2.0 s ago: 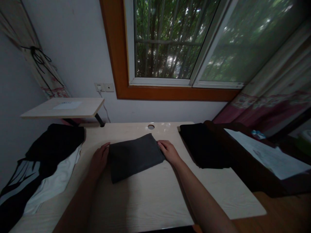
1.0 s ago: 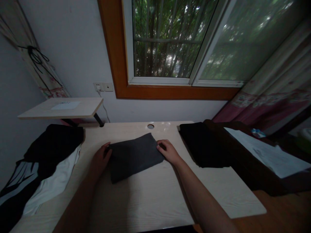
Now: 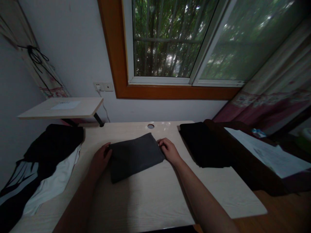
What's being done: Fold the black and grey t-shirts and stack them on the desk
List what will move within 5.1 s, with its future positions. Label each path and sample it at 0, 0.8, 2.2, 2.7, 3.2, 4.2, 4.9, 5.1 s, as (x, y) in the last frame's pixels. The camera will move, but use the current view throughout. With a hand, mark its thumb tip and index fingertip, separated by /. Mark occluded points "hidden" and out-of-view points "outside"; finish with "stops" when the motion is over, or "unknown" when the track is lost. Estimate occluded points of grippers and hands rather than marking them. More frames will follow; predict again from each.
left hand: (111, 150)/(110, 143) (111, 150)/(110, 143) (108, 147)/(104, 143) (110, 148)/(110, 142) (131, 152)/(130, 143) (116, 152)/(118, 146) stops
right hand: (163, 147)/(160, 146) (159, 144)/(157, 142) (153, 134)/(155, 129) (154, 135)/(152, 129) (137, 148)/(135, 140) (150, 143)/(148, 136) (158, 144)/(153, 141) (159, 146)/(156, 147)

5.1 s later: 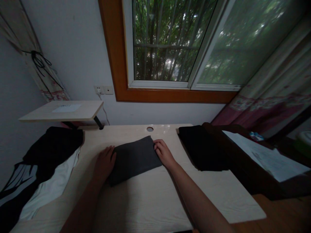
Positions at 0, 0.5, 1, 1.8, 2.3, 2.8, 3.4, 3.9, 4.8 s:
left hand: (115, 154)/(115, 148) (115, 154)/(114, 148) (113, 153)/(111, 147) (118, 155)/(119, 148) (122, 173)/(130, 165) (104, 156)/(106, 150) (116, 161)/(119, 153) (120, 157)/(122, 149) (109, 146)/(110, 142)
right hand: (158, 149)/(155, 150) (157, 148)/(154, 149) (155, 147)/(154, 142) (155, 150)/(154, 144) (156, 150)/(156, 144) (150, 168)/(151, 160) (138, 161)/(135, 151) (150, 155)/(146, 147) (152, 154)/(149, 147)

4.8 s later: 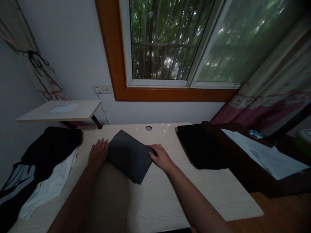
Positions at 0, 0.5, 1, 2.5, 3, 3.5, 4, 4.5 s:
folded grey t-shirt: (130, 155) (130, 157) (131, 166) (139, 165) (191, 144) (205, 146) (200, 142) (200, 143)
left hand: (107, 145)/(108, 141) (101, 150)/(100, 146) (114, 152)/(109, 142) (125, 155)/(118, 143) (126, 158)/(121, 144) (127, 159)/(124, 146) (127, 159)/(126, 148) (127, 160)/(128, 151)
right hand: (150, 153)/(147, 146) (150, 154)/(148, 151) (147, 169)/(149, 168) (147, 155)/(149, 142) (193, 132)/(196, 121) (205, 136)/(204, 130) (200, 134)/(199, 124) (200, 133)/(201, 135)

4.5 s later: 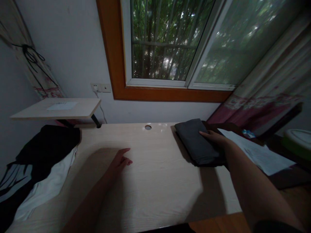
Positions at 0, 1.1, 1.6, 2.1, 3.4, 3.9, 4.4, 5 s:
left hand: (128, 159)/(128, 150) (127, 159)/(130, 152) (128, 159)/(131, 153) (127, 159)/(131, 154) (130, 160)/(133, 158) stops

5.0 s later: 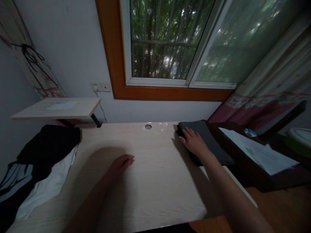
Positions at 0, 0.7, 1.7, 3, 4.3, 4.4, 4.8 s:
right hand: (182, 137)/(184, 130) (191, 154)/(190, 142) (197, 159)/(194, 152) (194, 126)/(197, 124) (191, 135)/(190, 130) (192, 137)/(190, 132) (194, 143)/(192, 137)

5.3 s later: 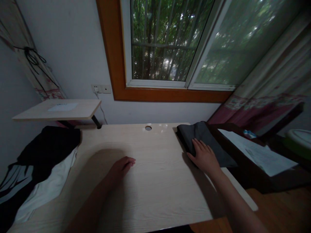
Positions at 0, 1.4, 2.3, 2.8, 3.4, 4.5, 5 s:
left hand: (132, 163)/(135, 163) (131, 164)/(135, 164) (131, 164)/(135, 163) (130, 164)/(134, 164) (130, 164)/(134, 164) (129, 164)/(133, 164) (77, 154)/(78, 146)
right hand: (190, 152)/(192, 140) (190, 153)/(191, 140) (160, 154)/(157, 147) stops

